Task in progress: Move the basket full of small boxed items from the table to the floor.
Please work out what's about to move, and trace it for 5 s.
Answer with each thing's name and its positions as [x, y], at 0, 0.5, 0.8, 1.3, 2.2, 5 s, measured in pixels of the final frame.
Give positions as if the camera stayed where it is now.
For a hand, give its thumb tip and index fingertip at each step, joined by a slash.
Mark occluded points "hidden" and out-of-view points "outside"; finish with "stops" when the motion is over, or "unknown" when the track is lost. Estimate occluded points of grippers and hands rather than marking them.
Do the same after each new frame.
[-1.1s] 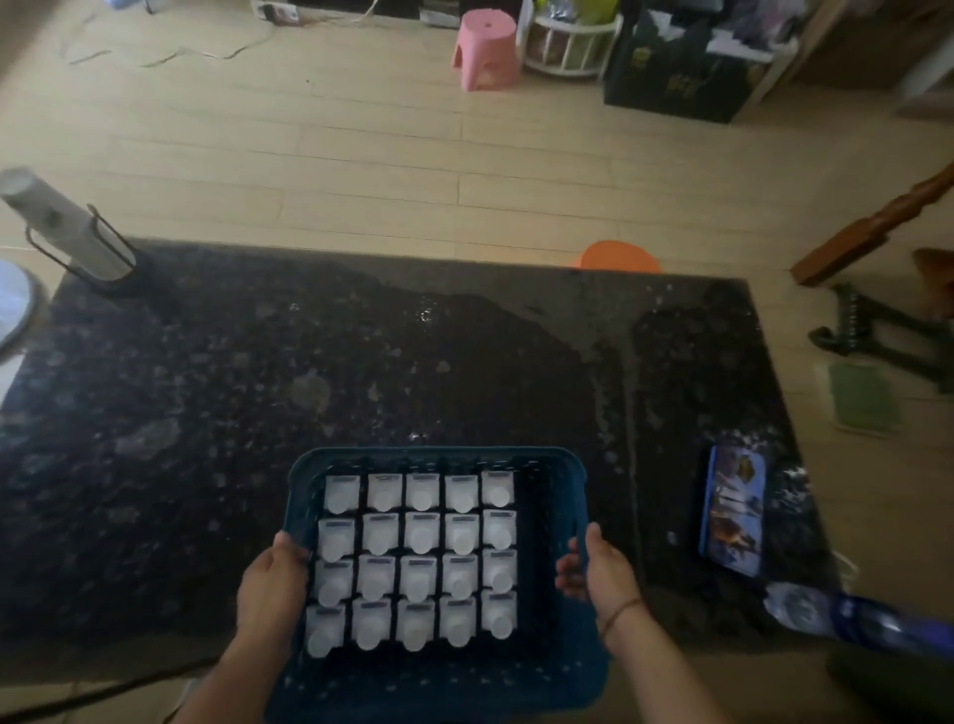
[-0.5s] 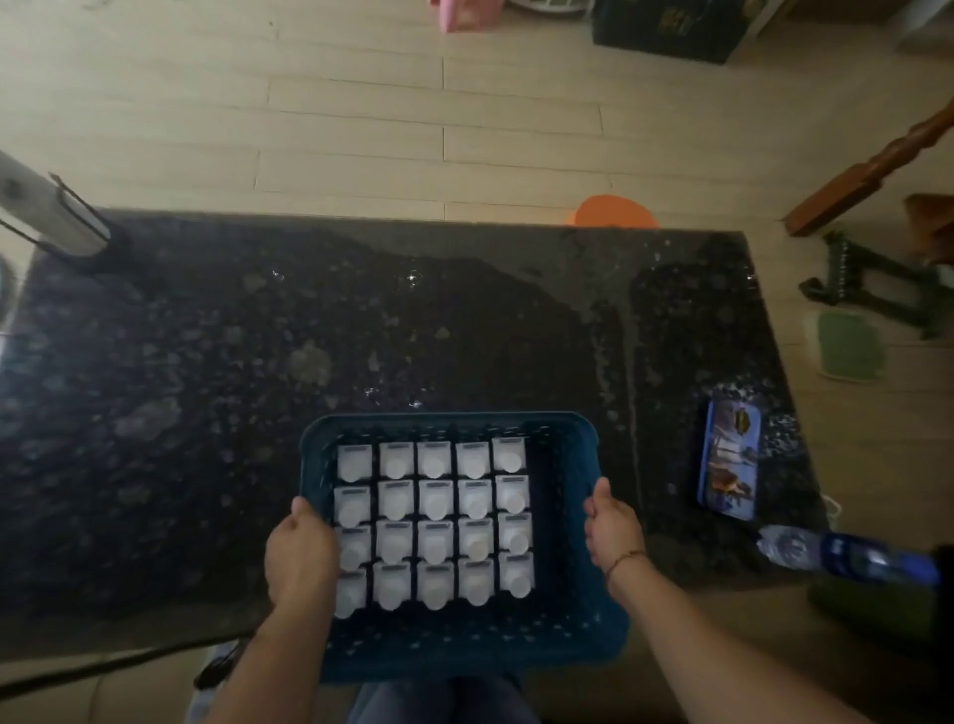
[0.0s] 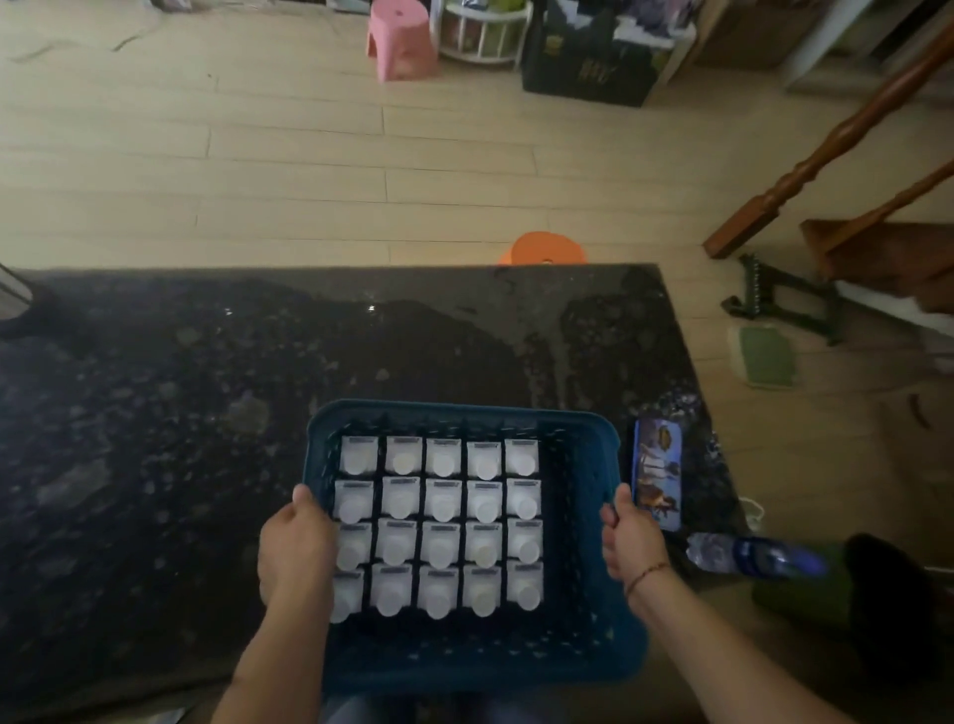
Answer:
blue plastic basket of small white boxes: [470, 545] [638, 442] [698, 396] [756, 369] outside [666, 395]
left hand: [294, 486]/[323, 513] [474, 403]/[499, 428] [545, 351]/[572, 378] [617, 300]/[637, 332] [883, 308]/[902, 351] [684, 444]/[689, 428]
right hand: [624, 482]/[611, 523] [751, 367]/[751, 399] [794, 344]/[808, 371] [848, 361]/[876, 366] outside [710, 401]/[705, 403]

